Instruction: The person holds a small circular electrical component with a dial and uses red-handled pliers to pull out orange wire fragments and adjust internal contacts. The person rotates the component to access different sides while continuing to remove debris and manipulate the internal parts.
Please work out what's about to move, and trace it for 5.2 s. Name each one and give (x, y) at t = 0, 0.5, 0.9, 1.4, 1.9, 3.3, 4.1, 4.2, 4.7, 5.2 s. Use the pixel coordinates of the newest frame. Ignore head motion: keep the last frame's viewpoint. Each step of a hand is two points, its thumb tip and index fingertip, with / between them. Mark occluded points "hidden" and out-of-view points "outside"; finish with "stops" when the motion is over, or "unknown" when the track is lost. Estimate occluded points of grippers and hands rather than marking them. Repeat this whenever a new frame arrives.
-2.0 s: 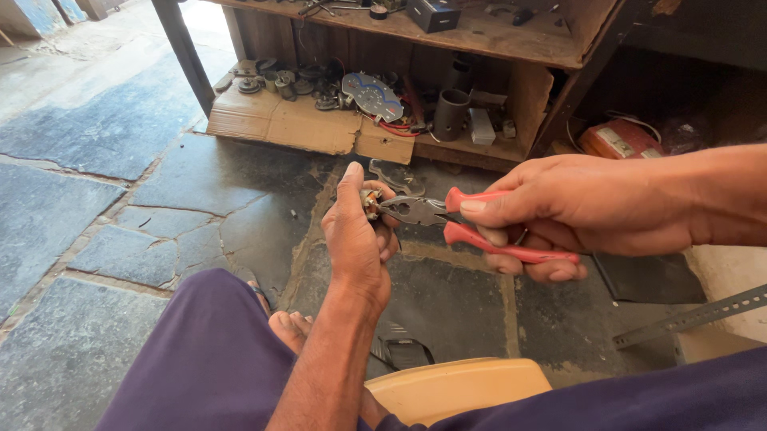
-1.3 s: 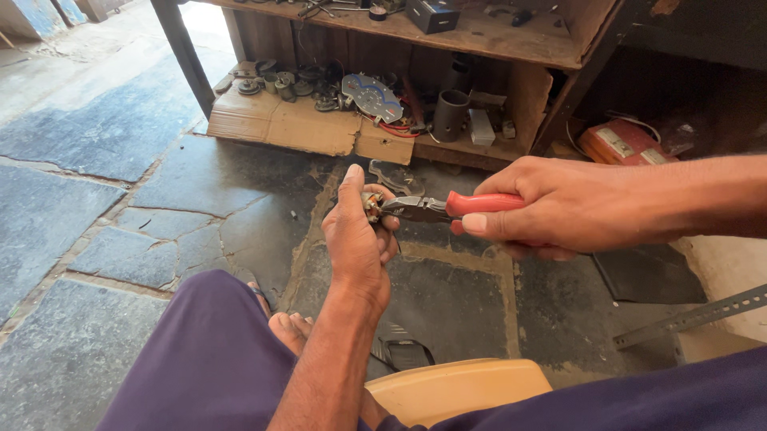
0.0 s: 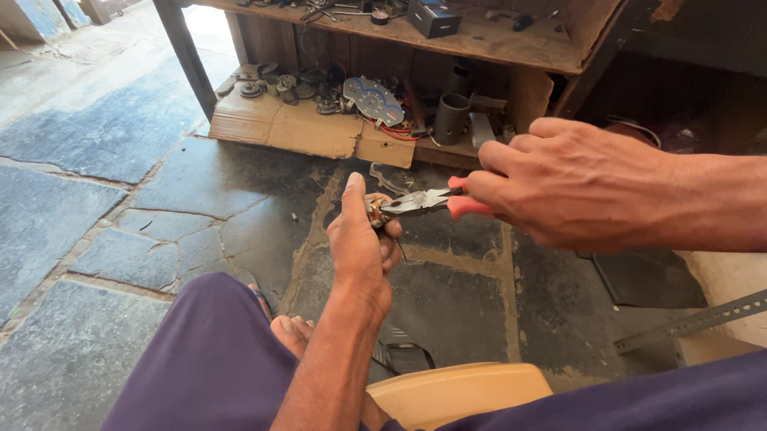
red-handled pliers: (453, 198) (452, 231) (453, 226) (450, 205) (449, 209) (450, 218) (455, 218) (456, 218) (458, 219) (458, 211)
small round component with orange coil: (376, 212) (374, 210) (375, 208) (358, 202) (356, 201) (374, 204) (377, 208) stops
left hand: (352, 176)/(386, 201) (348, 173)/(387, 204) (350, 173)/(390, 204) (321, 184)/(367, 190) (318, 183)/(367, 188) (358, 171)/(383, 192) (365, 174)/(386, 199) stops
right hand: (476, 218)/(479, 186) (465, 227)/(498, 286) (466, 213)/(491, 269) (469, 187)/(487, 248) (467, 195)/(490, 253) (468, 199)/(475, 257) (453, 202)/(475, 255) (454, 204)/(478, 255) (467, 215)/(493, 255) (464, 231)/(505, 234)

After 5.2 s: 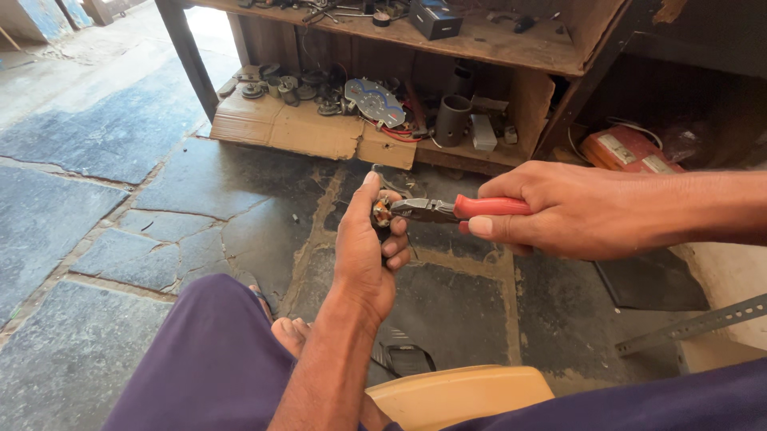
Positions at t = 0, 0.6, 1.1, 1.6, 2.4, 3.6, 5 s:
red-handled pliers: (461, 212) (459, 202) (455, 185) (456, 185) (462, 204) (459, 221) (462, 191)
right hand: (467, 231)/(508, 235) (478, 226)/(503, 236) (521, 199)/(467, 180) (530, 190)/(484, 170) (473, 236)/(487, 209) (463, 203)/(503, 275) (497, 222)/(471, 190)

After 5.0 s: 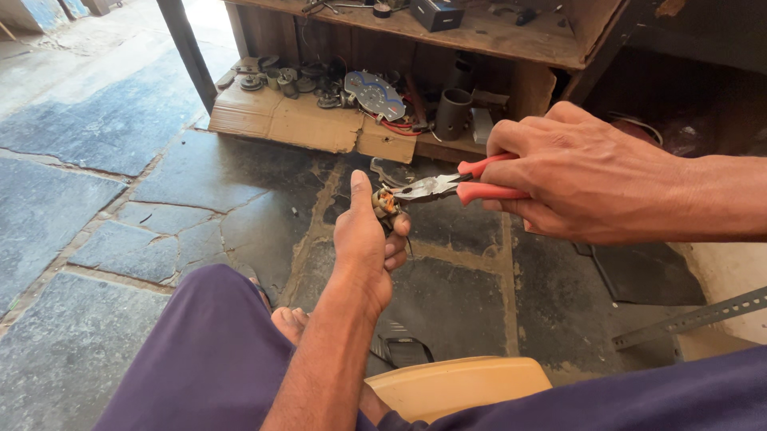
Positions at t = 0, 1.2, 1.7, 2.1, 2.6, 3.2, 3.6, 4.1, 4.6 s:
red-handled pliers: (461, 182) (463, 190) (477, 162) (462, 196) (469, 202) (482, 151) (495, 170) (464, 181) (502, 186)
small round component with orange coil: (385, 202) (386, 194) (392, 190) (428, 200) (440, 207) (438, 203) (420, 182) (410, 169) (447, 171)
black dial plate with green and red marks: hidden hidden (389, 234) (417, 242) (424, 244) (429, 244) (436, 220) (434, 206) (469, 208)
left hand: (356, 172)/(394, 202) (354, 167)/(397, 185) (364, 163)/(426, 167) (404, 168)/(465, 177) (419, 172)/(462, 192) (418, 170)/(475, 181) (385, 175)/(433, 149) (357, 164)/(414, 144) (376, 154)/(458, 141)
right hand: (496, 213)/(470, 181) (465, 199)/(481, 235) (471, 170)/(486, 211) (477, 230)/(463, 203) (477, 243)/(460, 180) (477, 184)/(481, 173) (464, 197)/(465, 173) (444, 223)/(449, 185) (473, 230)/(469, 211)

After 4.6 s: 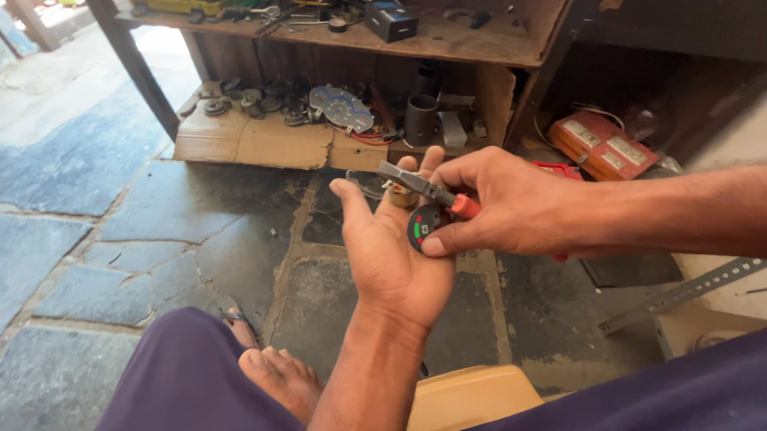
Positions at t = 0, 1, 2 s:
red-handled pliers: (457, 204) (451, 235) (469, 186)
black dial plate with green and red marks: (427, 227) (418, 253) (429, 202)
left hand: (329, 181)/(410, 161) (337, 181)/(422, 172) (325, 176)/(439, 161)
right hand: (431, 252)/(428, 230) (447, 248)/(417, 231) (438, 225)/(409, 193)

